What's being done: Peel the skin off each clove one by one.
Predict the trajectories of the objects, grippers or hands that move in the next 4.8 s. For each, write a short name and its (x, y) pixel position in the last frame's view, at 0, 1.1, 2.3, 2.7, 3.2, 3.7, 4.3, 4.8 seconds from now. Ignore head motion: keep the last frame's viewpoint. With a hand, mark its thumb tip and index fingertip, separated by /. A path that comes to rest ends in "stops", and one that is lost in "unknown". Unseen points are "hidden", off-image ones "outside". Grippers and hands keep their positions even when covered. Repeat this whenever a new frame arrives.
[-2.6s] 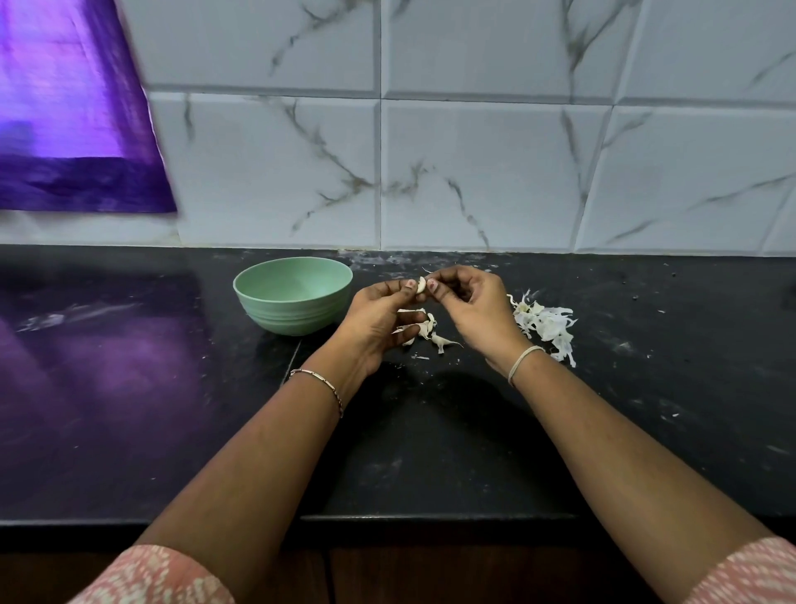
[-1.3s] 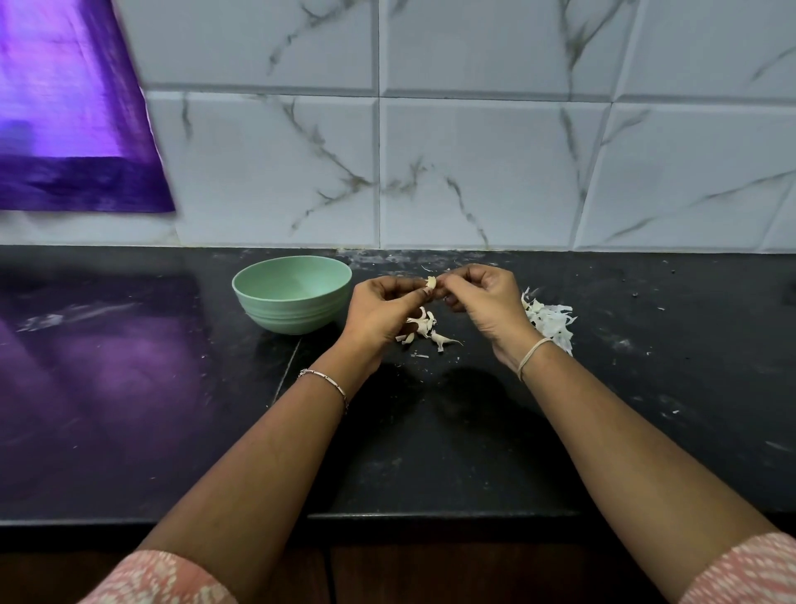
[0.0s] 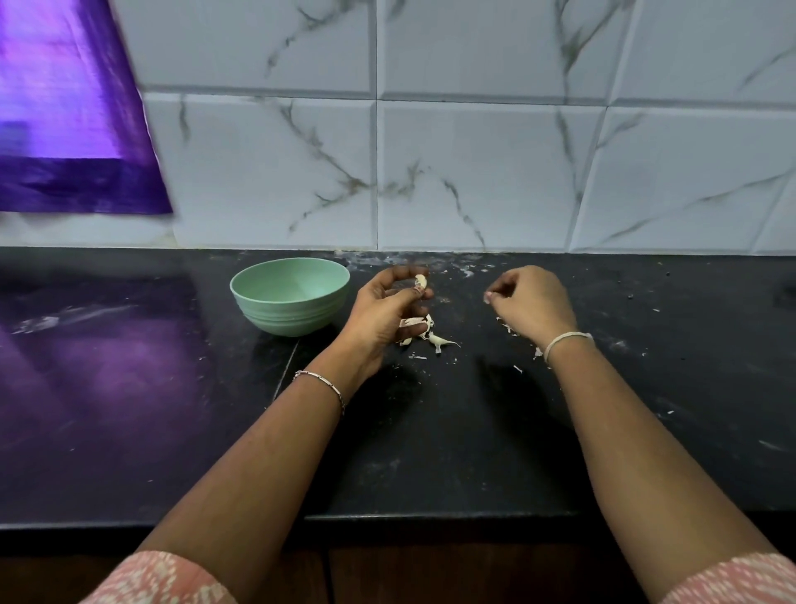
small garlic clove: (420, 283) (427, 291) (432, 298) (430, 300) (427, 295) (435, 299) stops
left hand: (424, 287)/(427, 272) (431, 293)/(420, 296) (432, 298)/(434, 295) (429, 299)/(434, 294) (429, 297)/(437, 289) (433, 301)/(434, 296) (441, 307)/(441, 296) (437, 306)/(440, 298)
right hand: (488, 296)/(485, 298) (436, 294)/(432, 291) (441, 298)/(437, 300) (439, 301)/(434, 300) (471, 276)/(468, 279) (550, 309)/(545, 308) (442, 307)/(443, 307) (447, 308)/(444, 308)

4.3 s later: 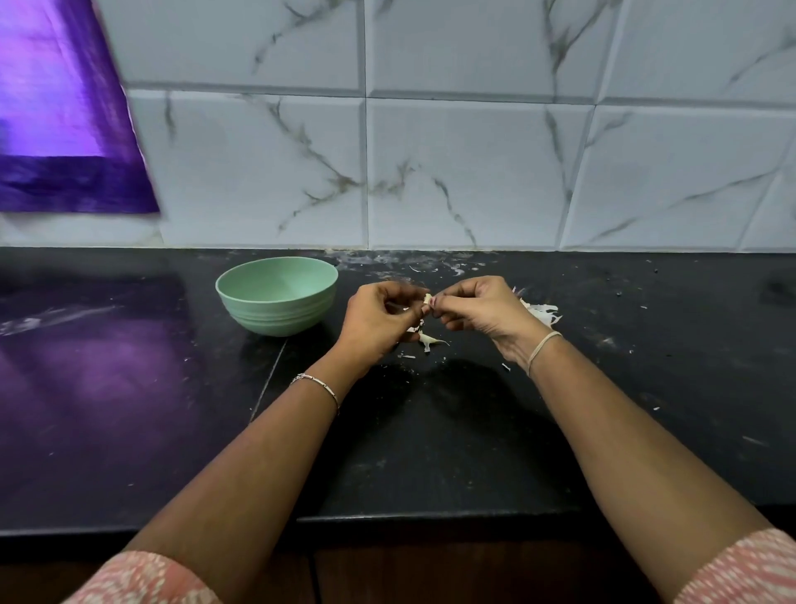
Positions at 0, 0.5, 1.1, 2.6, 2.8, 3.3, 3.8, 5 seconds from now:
small garlic clove: (427, 301) (427, 300) (428, 303) (431, 305) (427, 302) (429, 301) (429, 297) (410, 281)
left hand: (430, 306)/(429, 295) (426, 305)/(429, 297) (426, 306)/(429, 298) (425, 302)/(435, 299) (421, 296)/(423, 295) (427, 294)/(423, 295) (428, 299)/(428, 293) (410, 280)/(408, 277)
right hand: (430, 305)/(431, 306) (436, 307)/(433, 307) (434, 310)/(435, 309) (437, 302)/(437, 305) (435, 294)/(437, 298) (427, 301)/(429, 302) (432, 294)/(429, 297) (479, 283)/(496, 310)

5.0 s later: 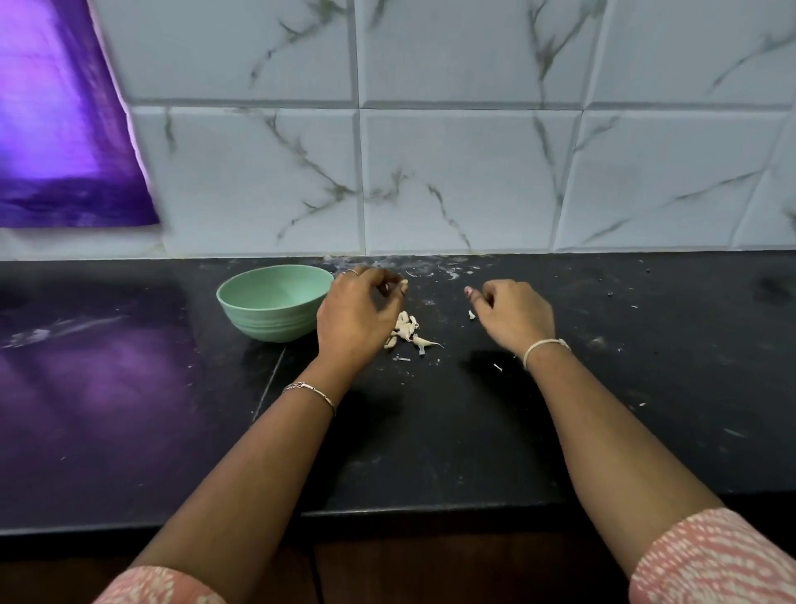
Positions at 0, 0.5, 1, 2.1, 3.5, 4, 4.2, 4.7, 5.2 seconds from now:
small garlic clove: (403, 285) (289, 289) hidden hidden hidden hidden hidden hidden hidden
garlic clove with long pointed tip: (422, 342) (422, 342) (422, 342) (419, 319) (422, 316) (421, 318) (419, 312) (428, 319) (428, 347)
left hand: (403, 284)/(401, 281) (286, 291)/(290, 285) (353, 263)/(357, 260) (411, 318)/(412, 316) (426, 324)/(422, 310) (425, 325)/(418, 311) (425, 320)/(415, 303) (409, 314)/(413, 305) (401, 297)/(393, 289)
right hand: (470, 286)/(487, 312) (447, 325)/(440, 325) (434, 322)/(437, 323) (421, 310)/(418, 320) (455, 278)/(468, 308) (428, 295)/(432, 313) (419, 311)/(421, 314) (424, 323)/(432, 321) (427, 346)/(434, 353)

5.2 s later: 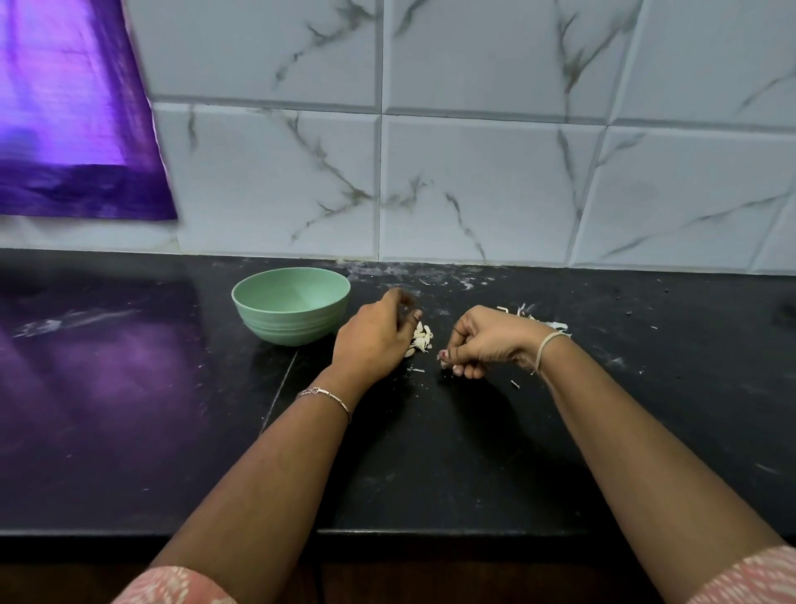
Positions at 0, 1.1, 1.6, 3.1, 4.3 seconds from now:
garlic clove with long pointed tip: (443, 360) (438, 319) (433, 309) stops
left hand: (418, 307)/(410, 299) (421, 336)/(426, 303) (437, 316)/(431, 310) (435, 306)/(440, 300) (431, 305)/(427, 303)
right hand: (442, 358)/(450, 366) (433, 313)/(441, 319) (434, 302)/(431, 324) (440, 308)/(446, 313) (489, 290)/(484, 286)

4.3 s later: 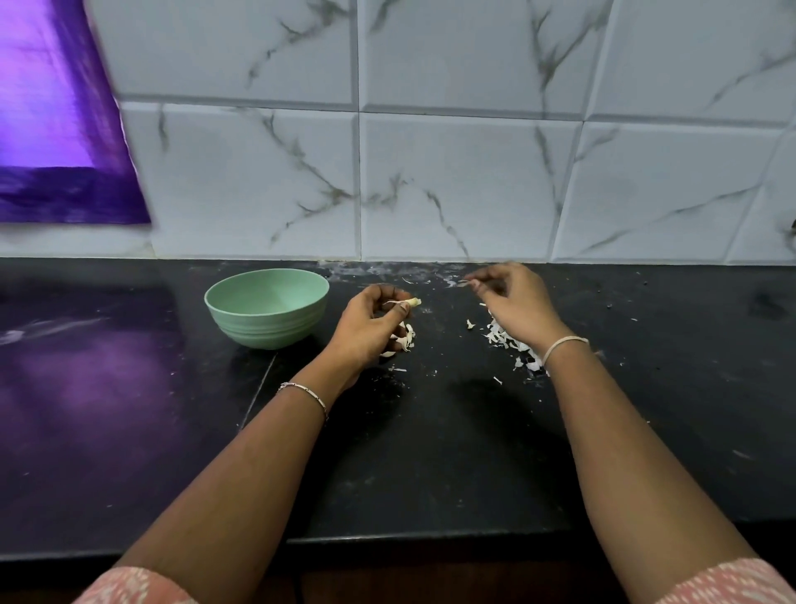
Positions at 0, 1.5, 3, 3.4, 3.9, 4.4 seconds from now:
left hand: (412, 303)/(408, 301) (416, 300)/(413, 296) (419, 318)/(419, 308) (422, 312)/(416, 306) (418, 312)/(416, 309) (403, 315)/(412, 313)
right hand: (470, 286)/(465, 282) (420, 298)/(419, 297) (430, 317)/(425, 317) (433, 309)/(430, 310) (417, 313)/(423, 313) (416, 316)/(422, 317)

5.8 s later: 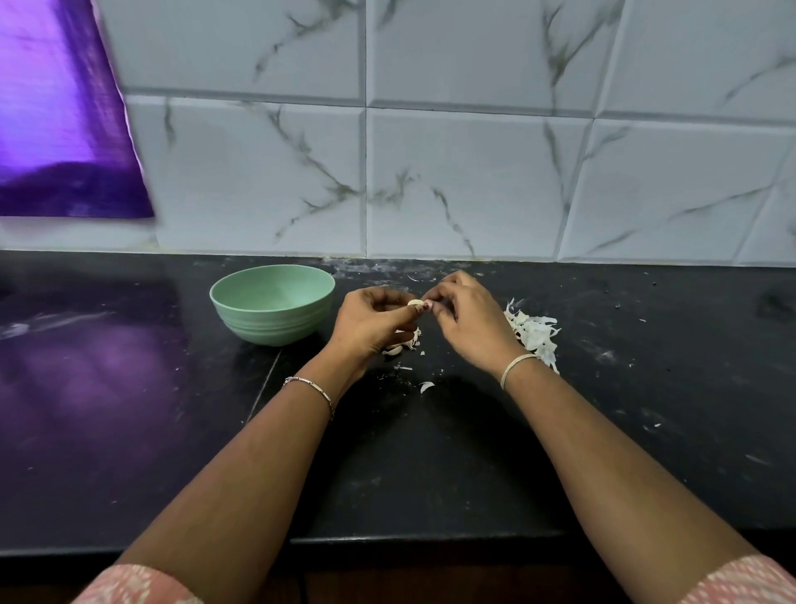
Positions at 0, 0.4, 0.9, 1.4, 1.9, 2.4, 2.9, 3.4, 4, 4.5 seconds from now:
left hand: (425, 308)/(418, 308) (431, 308)/(418, 304) (417, 312)/(423, 308) (416, 307)/(423, 293) (415, 308)/(423, 291) (417, 303)/(419, 293) (417, 308)/(418, 300) (420, 306)/(420, 299) (420, 306)/(423, 301) (422, 311)/(423, 305)
right hand: (430, 301)/(423, 300) (432, 299)/(427, 296) (438, 302)/(430, 304) (439, 315)/(451, 308) (419, 298)/(426, 299) (423, 300)/(421, 300) (423, 303)/(423, 304) (424, 302)/(427, 304) (420, 303)/(426, 311) (419, 310)/(426, 314)

